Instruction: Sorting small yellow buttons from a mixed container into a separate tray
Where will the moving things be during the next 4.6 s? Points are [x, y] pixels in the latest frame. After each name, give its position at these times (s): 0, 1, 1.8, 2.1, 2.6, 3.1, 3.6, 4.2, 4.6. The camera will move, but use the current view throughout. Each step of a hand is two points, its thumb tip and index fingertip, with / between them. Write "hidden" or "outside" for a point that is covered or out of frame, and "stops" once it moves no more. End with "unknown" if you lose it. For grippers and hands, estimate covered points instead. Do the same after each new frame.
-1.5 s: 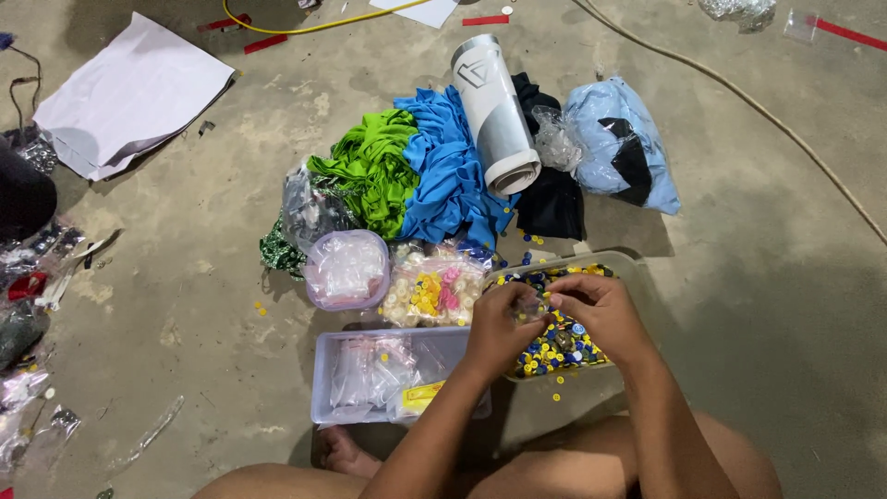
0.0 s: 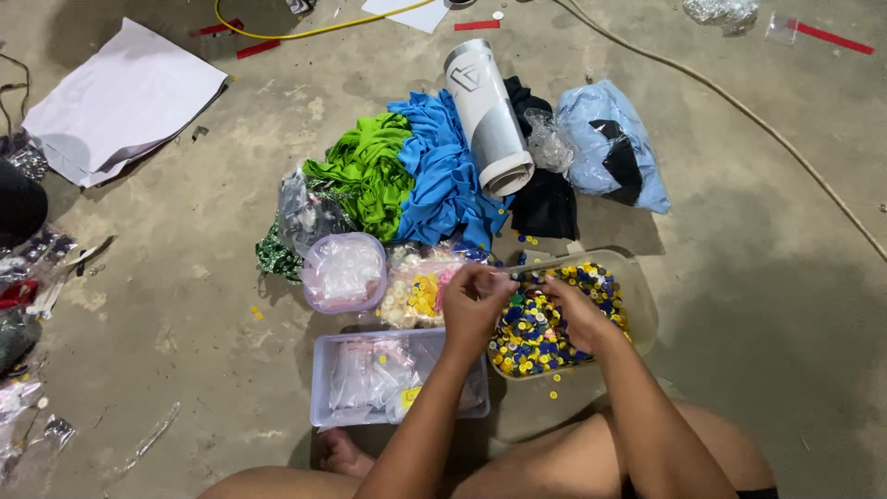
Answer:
small clear plastic bag: [486, 284] [497, 289] [495, 288] [493, 288] [502, 298] [512, 302] [497, 289] [476, 284] [479, 287]
left hand: [518, 284]/[496, 275] [516, 293]/[504, 280] [513, 291]/[500, 278] [510, 296]/[495, 282] [515, 308]/[505, 289] [527, 317]/[519, 296] [517, 295]/[500, 276] [500, 280]/[484, 265] [505, 283]/[489, 268]
right hand: [546, 272]/[540, 286] [530, 318]/[526, 309] [507, 317]/[509, 315] [520, 293]/[517, 289] [535, 288]/[530, 288] [527, 291]/[528, 283] [547, 289]/[540, 283] [507, 318]/[498, 300] [507, 312]/[505, 310]

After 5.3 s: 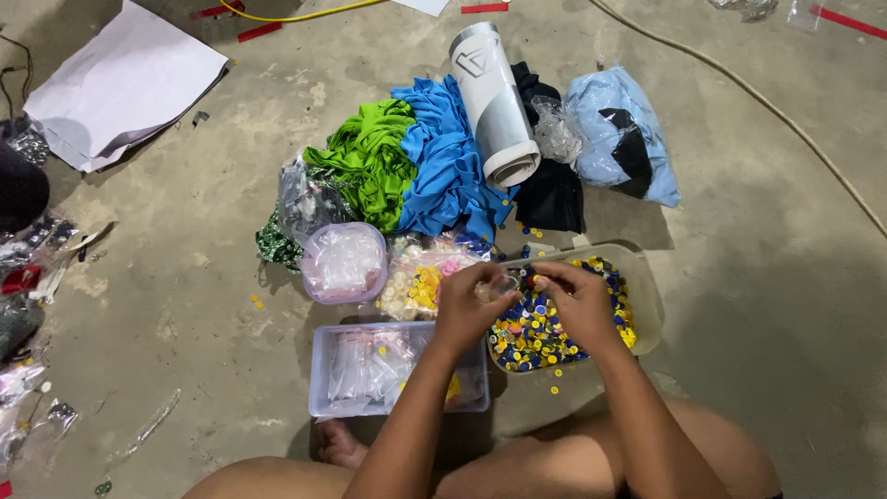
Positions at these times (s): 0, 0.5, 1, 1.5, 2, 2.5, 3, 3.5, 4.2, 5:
small clear plastic bag: [493, 288] [499, 287] [490, 285] [517, 301] [520, 303] [494, 287] [496, 288] [498, 288] [515, 304] [480, 282]
left hand: [515, 295]/[506, 278] [521, 296]/[505, 278] [514, 289]/[499, 272] [533, 308]/[522, 288] [537, 308]/[525, 290] [515, 292]/[502, 275] [518, 289]/[505, 276] [519, 290]/[506, 276] [540, 306]/[527, 289] [508, 278]/[490, 266]
right hand: [538, 279]/[532, 266] [546, 281]/[540, 276] [544, 311]/[534, 304] [550, 283]/[545, 274] [536, 287]/[530, 282] [555, 315]/[544, 305] [549, 312]/[543, 305] [544, 313]/[533, 309] [530, 297]/[525, 284] [516, 331]/[514, 322]

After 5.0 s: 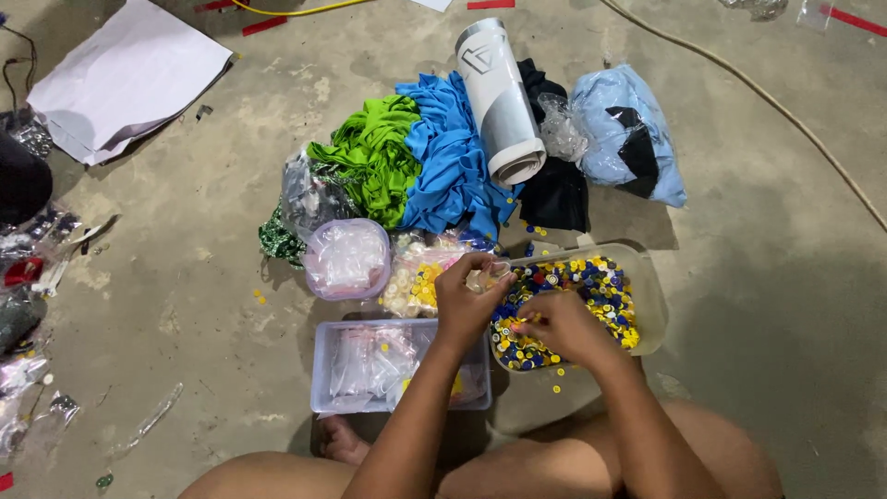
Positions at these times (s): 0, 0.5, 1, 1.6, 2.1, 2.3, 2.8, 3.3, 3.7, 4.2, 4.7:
small clear plastic bag: [485, 279] [491, 281] [502, 283] [510, 292] [484, 276] [488, 279] [489, 281] [501, 284] [503, 284] [519, 298] [503, 289]
small yellow button: hidden hidden hidden hidden hidden hidden [528, 307] [549, 280] [547, 280] hidden hidden
left hand: [513, 276]/[495, 263] [517, 279]/[500, 268] [521, 288]/[508, 273] [530, 298]/[519, 280] [514, 275]/[493, 257] [518, 279]/[498, 260] [518, 280]/[500, 262] [521, 286]/[510, 273] [521, 288]/[509, 273] [536, 303]/[527, 283] [525, 293]/[513, 276]
right hand: [519, 328]/[518, 320] [508, 327]/[509, 327] [542, 288]/[534, 282] [549, 276]/[545, 271] [514, 325]/[511, 313] [510, 320]/[516, 314] [527, 305]/[524, 303] [551, 283]/[549, 277] [552, 280]/[551, 275] [535, 291]/[532, 278] [562, 332]/[553, 326]

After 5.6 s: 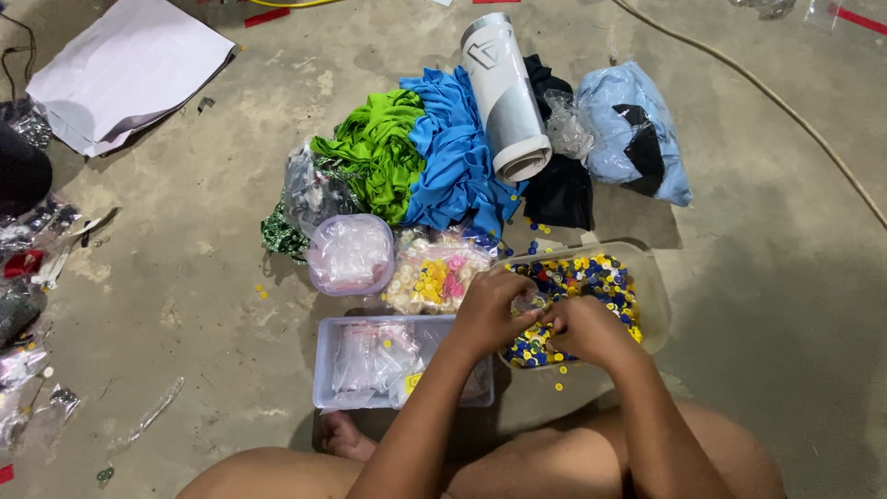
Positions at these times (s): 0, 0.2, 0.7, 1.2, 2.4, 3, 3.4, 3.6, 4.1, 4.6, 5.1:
small clear plastic bag: [528, 302] [528, 304] [519, 299] [529, 300] [527, 300] [532, 303] [510, 286] stops
small yellow button: hidden hidden [550, 316] [563, 299] [568, 285] hidden hidden hidden hidden hidden hidden
left hand: [535, 316]/[531, 296] [538, 316]/[534, 295] [531, 307]/[529, 286] [540, 312]/[536, 289] [538, 308]/[534, 287] [546, 312]/[540, 290] [528, 293]/[519, 276] stops
right hand: [549, 344]/[552, 332] [540, 342]/[556, 341] [545, 317]/[544, 305] [570, 292]/[565, 283] [579, 285]/[572, 275] [571, 301]/[553, 277] [580, 303]/[566, 279] [560, 324]/[553, 320] [550, 333]/[547, 332] [542, 311]/[529, 311] [538, 332]/[525, 334]

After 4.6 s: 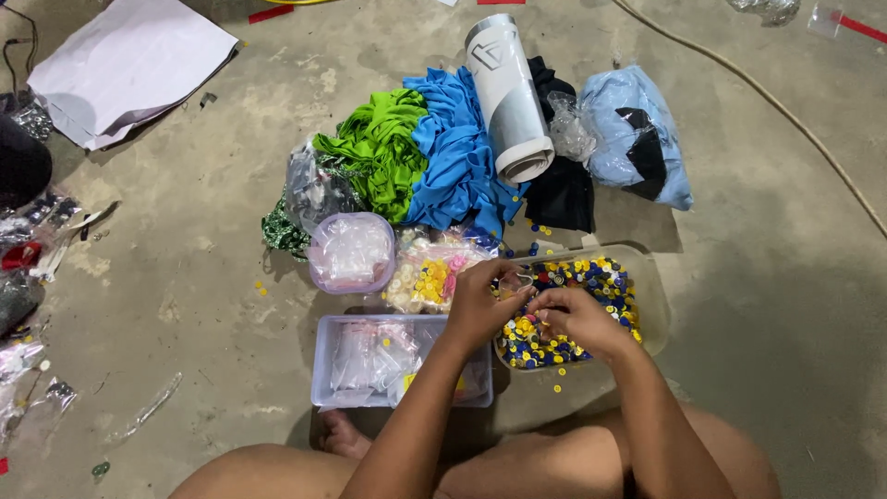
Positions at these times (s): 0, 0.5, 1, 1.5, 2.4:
small clear plastic bag: [509, 286] [511, 288] [510, 287] [512, 288] [536, 306]
small yellow button: hidden hidden [532, 325] [549, 305] hidden
left hand: [528, 288]/[520, 274] [529, 290]/[520, 274] [527, 287]/[520, 274] [528, 290]/[521, 274] [560, 313]/[541, 301]
right hand: [542, 313]/[529, 312] [538, 334]/[525, 335] [539, 325]/[532, 320] [547, 310]/[562, 304] [552, 302]/[528, 296]

